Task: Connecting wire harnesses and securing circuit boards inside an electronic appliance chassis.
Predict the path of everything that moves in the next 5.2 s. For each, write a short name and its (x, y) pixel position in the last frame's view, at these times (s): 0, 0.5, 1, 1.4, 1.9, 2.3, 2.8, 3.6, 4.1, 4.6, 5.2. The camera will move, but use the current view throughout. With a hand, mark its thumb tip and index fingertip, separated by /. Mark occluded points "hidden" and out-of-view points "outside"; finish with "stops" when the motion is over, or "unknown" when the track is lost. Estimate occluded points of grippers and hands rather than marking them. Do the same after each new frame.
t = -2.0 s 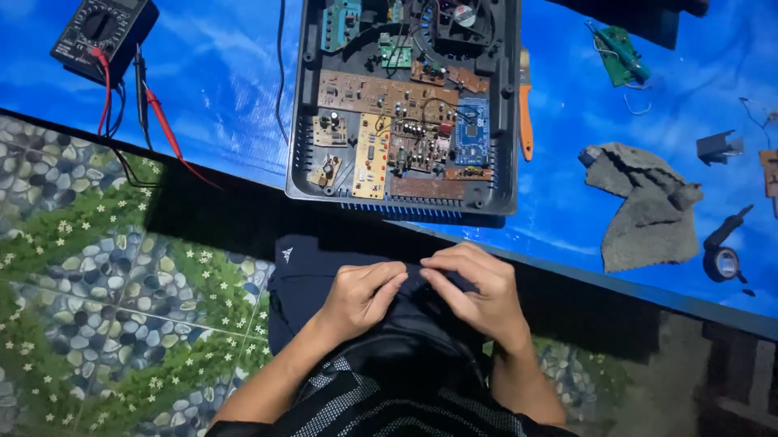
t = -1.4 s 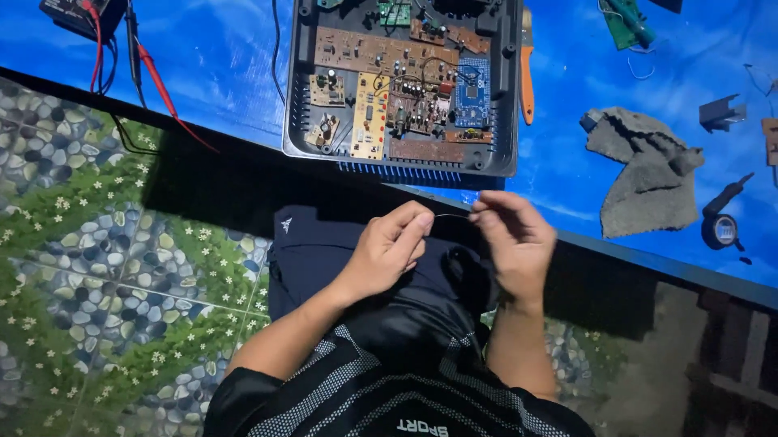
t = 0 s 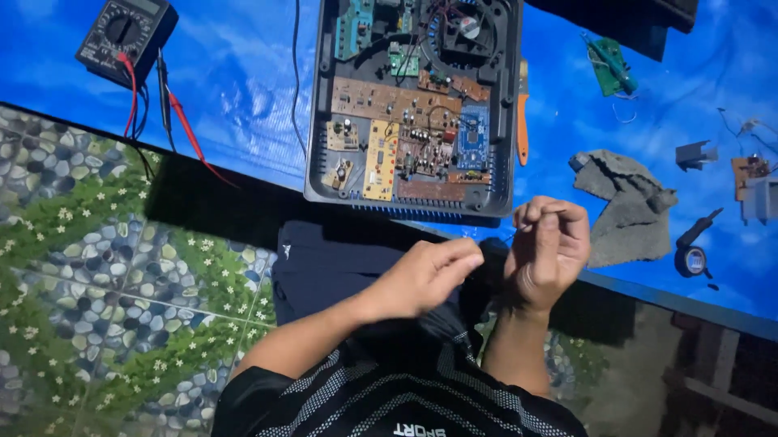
short thin black wire: (553, 212) (660, 187) (411, 234) (397, 236) (393, 259) (396, 238) (404, 193) (349, 174) (349, 178) (354, 178) (358, 183)
left hand: (473, 259)/(470, 274) (470, 267)/(466, 265) (409, 231)/(407, 239) (383, 224)/(378, 255) (375, 232)/(384, 252) (373, 233)/(377, 250) (348, 234)/(355, 230) (326, 203)/(328, 196) (341, 202)/(339, 187) (339, 196)/(349, 189) (340, 196)/(350, 202)
right hand: (551, 214)/(549, 211) (632, 188)/(633, 194) (423, 244)/(419, 239) (417, 242)/(405, 244) (408, 265)/(408, 268) (423, 238)/(410, 238) (418, 193)/(417, 192) (375, 162)/(370, 161) (367, 166)/(362, 164) (364, 164)/(360, 167) (366, 186)/(361, 174)

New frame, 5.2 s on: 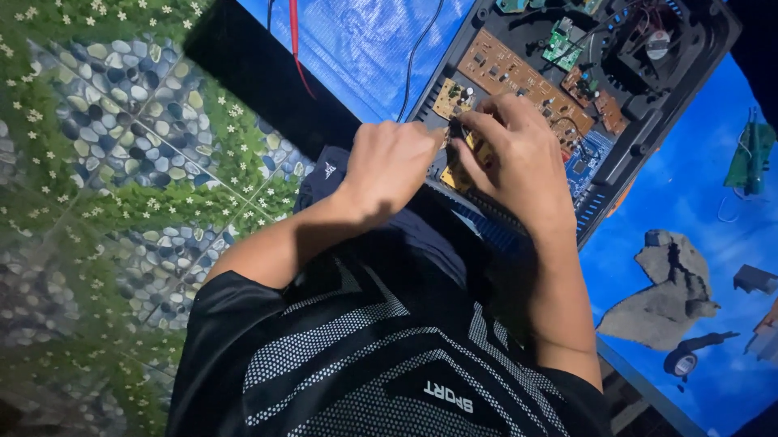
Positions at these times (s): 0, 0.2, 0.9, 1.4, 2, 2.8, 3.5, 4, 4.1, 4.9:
short thin black wire: (451, 129) (448, 129) (448, 132) (455, 134) (460, 124) (470, 106) (475, 100) (475, 102) (474, 113) (461, 128)
left hand: (421, 133)/(427, 144) (424, 132)/(426, 141) (423, 130)/(418, 154) (422, 137)/(432, 141) (417, 133)/(437, 134) (434, 147)/(426, 154) (433, 141)/(436, 117) (432, 141)/(446, 119) (433, 141)/(445, 118) (437, 146)/(444, 137)
right hand: (461, 138)/(463, 122) (448, 157)/(460, 122) (454, 162)/(462, 127) (479, 139)/(471, 121) (481, 117)/(480, 110) (496, 104)/(502, 97) (506, 96)/(512, 89) (499, 105)/(511, 87) (489, 116)/(505, 91) (468, 146)/(466, 123)

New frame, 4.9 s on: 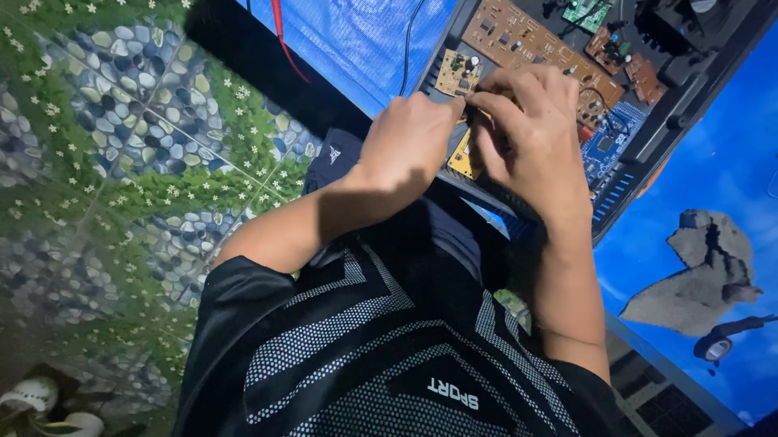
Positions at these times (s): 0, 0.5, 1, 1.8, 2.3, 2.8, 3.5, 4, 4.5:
short thin black wire: (468, 102) (464, 107) (466, 107) (473, 98) (470, 99) (492, 90) (493, 87) (512, 105) (496, 139)
small tan circuit board with capacitor: hidden hidden hidden (463, 114) (465, 113) (437, 122) stops
left hand: (441, 124)/(451, 112) (438, 124)/(442, 115) (439, 123)/(439, 118) (434, 124)/(434, 123) (438, 121)/(435, 121) (444, 129)/(450, 67) (461, 120)/(450, 88) (468, 122)/(470, 72) (485, 143)/(489, 146)
right hand: (476, 123)/(473, 97) (472, 111)/(471, 97) (475, 104)/(477, 94) (487, 104)/(493, 82) (477, 108)/(481, 91) (513, 123)/(525, 89) (519, 113)/(531, 105) (525, 116)/(532, 111) (506, 139)/(505, 136)

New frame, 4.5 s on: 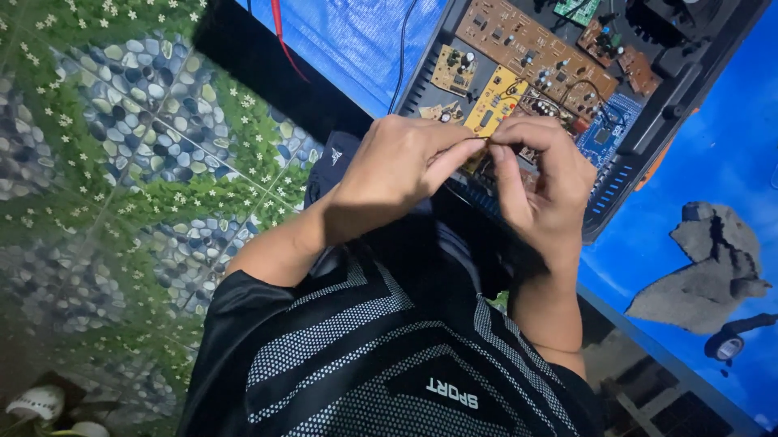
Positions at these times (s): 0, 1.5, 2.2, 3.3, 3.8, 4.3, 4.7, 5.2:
short thin black wire: (487, 140) (505, 139) (464, 150) (474, 195) (482, 197) (484, 185) (512, 210) (524, 255)
left hand: (476, 143)/(481, 146) (477, 171)/(462, 208) (493, 154)/(464, 186) (470, 141)/(432, 186) (473, 189)/(457, 214) (468, 180)/(461, 213) (502, 267)/(488, 272) (514, 310)/(492, 319)
right hand: (497, 139)/(496, 136) (533, 134)/(531, 126) (510, 142)/(532, 114) (491, 239)/(479, 235) (495, 201)/(501, 187) (478, 193)/(488, 191) (486, 185)/(503, 187) (461, 210)/(464, 210)

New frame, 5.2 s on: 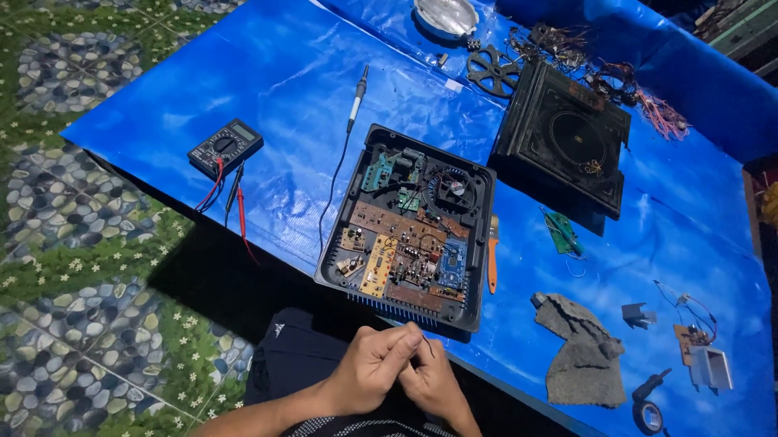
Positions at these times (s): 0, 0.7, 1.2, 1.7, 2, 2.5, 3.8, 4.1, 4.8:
short thin black wire: (427, 344) (410, 357) (403, 374) (387, 331) (374, 296) (388, 306) (386, 312) (385, 310) (378, 311)
left hand: (417, 340)/(416, 366) (397, 346)/(390, 382) (390, 364)/(382, 392) (342, 274)/(350, 302) (341, 259)/(348, 290) (349, 275)/(355, 302) (360, 277)/(363, 304) (353, 276)/(358, 303) (349, 278)/(357, 303)
right hand: (392, 349)/(396, 356) (391, 387)/(389, 405) (375, 391)/(366, 400) (383, 368)/(376, 378) (407, 322)/(399, 318) (407, 310)/(414, 293) (410, 308)/(405, 311) (415, 302)/(408, 303) (389, 309)/(385, 307)

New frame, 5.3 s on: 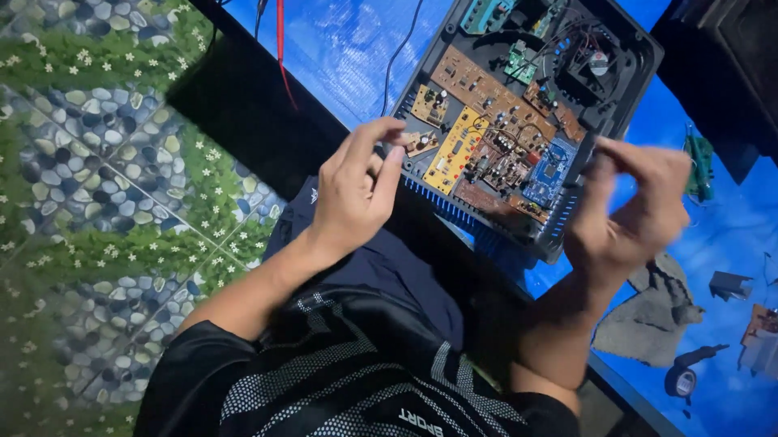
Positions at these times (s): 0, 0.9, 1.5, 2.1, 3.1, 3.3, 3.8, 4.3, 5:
small tan circuit board with capacitor: (418, 143) (424, 144) (423, 147) hidden (450, 157) (450, 143) (441, 150) (443, 146) (453, 149)
left hand: (399, 151)/(400, 123) (416, 137)/(419, 134) (414, 141)/(422, 140) (415, 142)/(416, 140) (461, 176)/(473, 132) (474, 183)/(468, 101) (418, 116)/(441, 125) (416, 111)/(446, 124) (433, 123)/(453, 136)
right hand: (597, 160)/(601, 142) (445, 132)/(444, 131) (445, 139)/(441, 134) (437, 153)/(434, 139) (481, 152)/(482, 145) (481, 148)/(482, 143) (472, 155)/(467, 149) (461, 145)/(462, 143) (468, 135)/(475, 154)

